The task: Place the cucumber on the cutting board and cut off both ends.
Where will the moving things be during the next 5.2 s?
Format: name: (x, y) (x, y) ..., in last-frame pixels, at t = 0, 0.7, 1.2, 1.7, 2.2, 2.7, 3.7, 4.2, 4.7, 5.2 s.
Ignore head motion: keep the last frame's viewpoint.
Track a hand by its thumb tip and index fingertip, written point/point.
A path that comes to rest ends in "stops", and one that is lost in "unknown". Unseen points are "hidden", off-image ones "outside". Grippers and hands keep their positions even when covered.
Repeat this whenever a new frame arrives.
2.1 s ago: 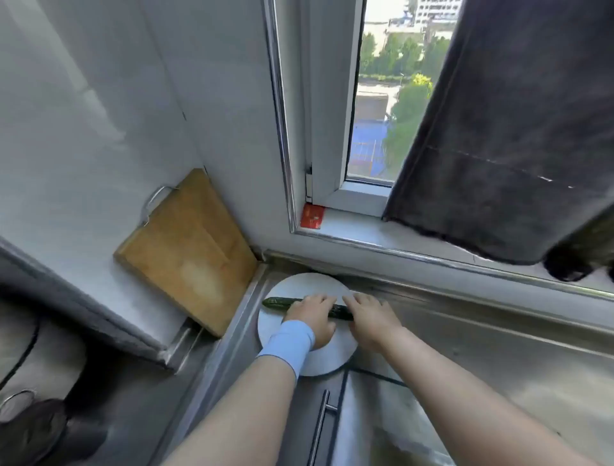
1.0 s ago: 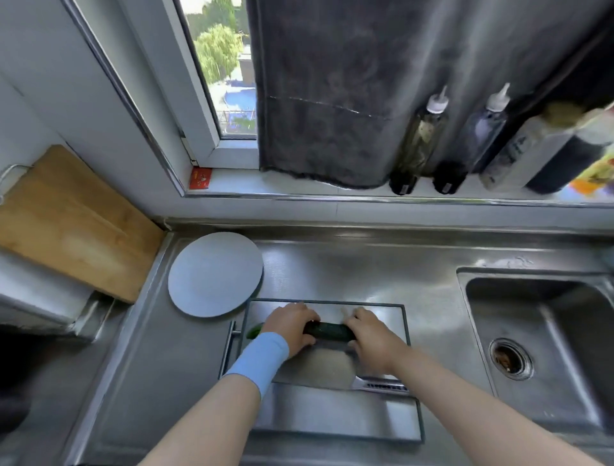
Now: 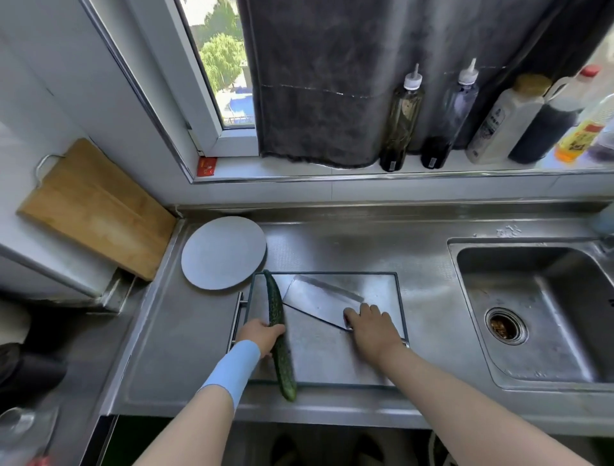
steel cleaver: (328, 304) (327, 302) (327, 302) (328, 303) (329, 294) (320, 303) (318, 296) (315, 287) (334, 281) (328, 282)
left hand: (283, 328)/(276, 336) (296, 334)/(297, 317) (291, 341)/(295, 322) (315, 337)/(320, 326) (307, 327)/(313, 317) (315, 334)/(323, 317) (319, 320)/(322, 314) (320, 320)/(324, 315) (336, 304)/(330, 304) (283, 289)/(287, 291)
right hand: (363, 331)/(349, 315) (314, 342)/(300, 321) (323, 341)/(314, 324) (373, 337)/(355, 302) (351, 321)/(349, 303) (346, 325)/(337, 309) (351, 319)/(347, 328) (337, 309)/(327, 312) (355, 302)/(352, 284) (361, 318)/(344, 288)

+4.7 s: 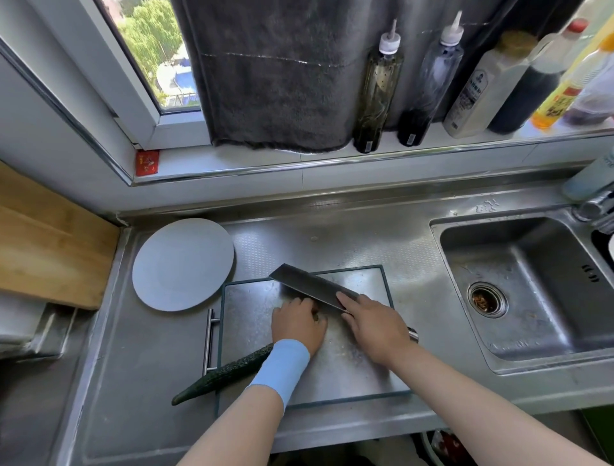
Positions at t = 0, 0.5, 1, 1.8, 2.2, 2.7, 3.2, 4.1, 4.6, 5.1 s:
green cucumber: (253, 360) (253, 360) (254, 362) (269, 345) (276, 342) (262, 354) (256, 356) (251, 358) stops
steel cleaver: (317, 287) (310, 286) (303, 286) (304, 290) (304, 290) (306, 289) (326, 298) (300, 305) (298, 291) (323, 271)
left hand: (322, 312)/(315, 312) (260, 302)/(264, 304) (280, 338)/(271, 329) (247, 335)/(249, 357) (281, 352)/(288, 331) (297, 344)/(300, 325) (299, 336)/(304, 323) (299, 327)/(307, 314) (300, 327)/(305, 316) (312, 322)/(308, 304)
right hand: (344, 309)/(337, 288) (350, 323)/(328, 291) (339, 337)/(322, 307) (299, 360)/(290, 339) (317, 351)/(298, 330) (352, 333)/(338, 300) (340, 313)/(337, 299) (331, 334)/(331, 335) (325, 322)/(325, 327) (347, 292)/(341, 283)

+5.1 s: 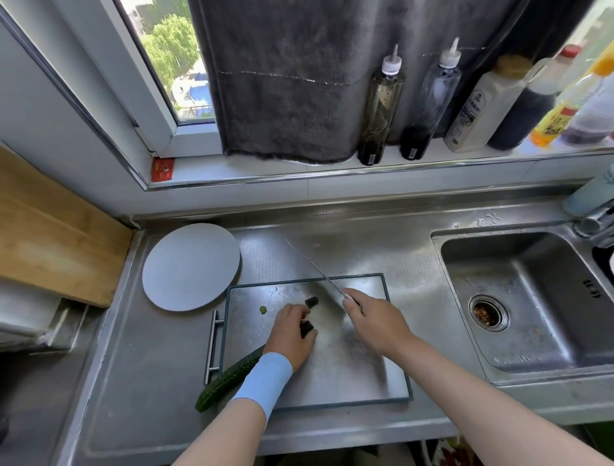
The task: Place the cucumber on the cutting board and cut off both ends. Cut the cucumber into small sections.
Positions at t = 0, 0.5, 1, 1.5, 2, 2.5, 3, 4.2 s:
green cucumber: (251, 362) (258, 362) (258, 362) (258, 362) (258, 362) (258, 362) (258, 362) (286, 342)
tiny light green cucumber tip: (263, 309) (263, 309) (262, 291) hidden hidden hidden hidden (232, 293)
small dark cucumber stem end: (312, 302) (312, 302) (312, 302) (290, 294) (245, 288) (244, 290) hidden (240, 293)
left hand: (313, 326)/(310, 308) (306, 297)/(304, 301) (276, 304)/(278, 295) (253, 310)/(261, 310) (233, 303)/(239, 299) (227, 287)/(229, 289) (245, 303)/(241, 302) (293, 343)/(294, 330)
right hand: (347, 296)/(342, 288) (355, 318)/(348, 296) (350, 320)/(340, 309) (294, 298)/(296, 297) (254, 293)/(247, 288) (251, 294)/(247, 290) (283, 296)/(275, 291) (365, 324)/(359, 293)

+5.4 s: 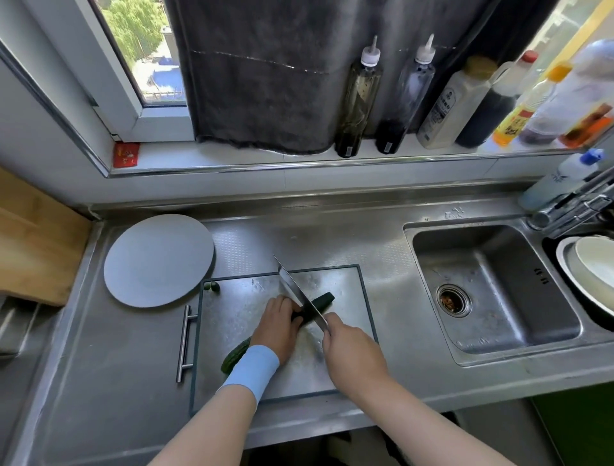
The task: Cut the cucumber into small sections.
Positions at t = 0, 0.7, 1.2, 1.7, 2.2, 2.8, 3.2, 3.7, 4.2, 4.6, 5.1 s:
green cucumber: (278, 329) (272, 331) (276, 326) (270, 324) (267, 327) (265, 328) (263, 334) (263, 334) (256, 337) stops
steel cleaver: (301, 296) (301, 295) (301, 293) (280, 286) (273, 303) (273, 299) (271, 298) (260, 301) (251, 323) stops
left hand: (298, 313)/(296, 311) (300, 314)/(297, 310) (283, 326)/(283, 311) (274, 325)/(271, 315) (268, 329)/(265, 325) (268, 329)/(265, 326) (239, 326)/(247, 320) (214, 339)/(226, 330) (245, 349)/(244, 340) stops
right hand: (329, 327)/(327, 326) (328, 328)/(328, 335) (326, 323)/(327, 335) (306, 318)/(308, 327) (301, 337)/(302, 343) (294, 331)/(295, 338) (296, 329)/(297, 339) (288, 336)/(287, 344) (273, 361)/(275, 368) stops

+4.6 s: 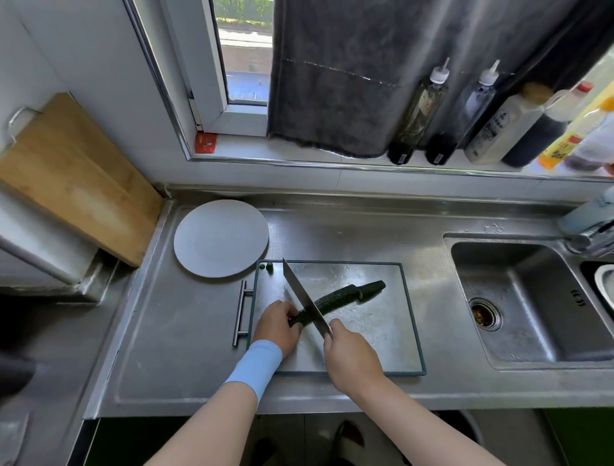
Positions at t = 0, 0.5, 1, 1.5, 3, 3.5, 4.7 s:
green cucumber: (309, 313) (308, 313) (320, 302) stops
steel cleaver: (306, 299) (303, 298) (300, 295) (301, 298) (299, 292) (293, 296) (291, 297)
split cucumber piece: hidden hidden (287, 321) (291, 323) (297, 313) stops
left hand: (299, 321)/(297, 314) (297, 322)/(296, 315) (288, 316)/(281, 314) (281, 327)/(289, 321) (297, 323)/(301, 313) (295, 322)/(299, 314) (293, 326)/(298, 316)
right hand: (329, 331)/(330, 339) (324, 332)/(325, 341) (325, 323)/(326, 333) (328, 324)/(327, 329) (329, 320)/(330, 327) (324, 323)/(326, 330) (319, 324)/(323, 333)

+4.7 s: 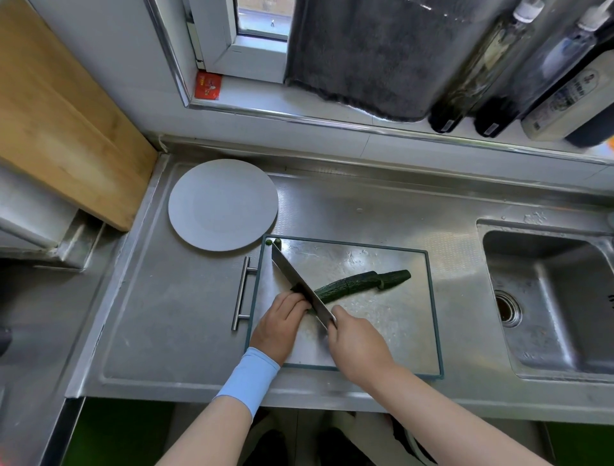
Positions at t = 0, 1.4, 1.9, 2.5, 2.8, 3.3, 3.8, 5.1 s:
green cucumber: (331, 291) (331, 291) (331, 291) (331, 291) (331, 291) (331, 291) (331, 291) (308, 287)
steel cleaver: (301, 284) (322, 248) (310, 287) (307, 283) (347, 240) (357, 238) (346, 233) (315, 281)
split cucumber piece: hidden hidden (323, 274) (247, 225) (286, 254) (316, 246) stops
split cucumber piece: (300, 298) (284, 284) (285, 285) (286, 287) (286, 287) (286, 287) (307, 268) (316, 260)
left hand: (300, 313)/(307, 303) (284, 283)/(286, 273) (294, 243)/(297, 232) (245, 233)/(247, 223) (285, 261)/(286, 248) (305, 255)/(307, 246) (300, 277)/(304, 266) (304, 314)/(309, 303)
right hand: (332, 319)/(336, 328) (353, 276)/(353, 284) (363, 313)/(353, 299) (360, 306)/(348, 290) (376, 279)/(369, 291) (383, 277)/(372, 283) (373, 273)/(364, 281) (350, 311)/(345, 312)

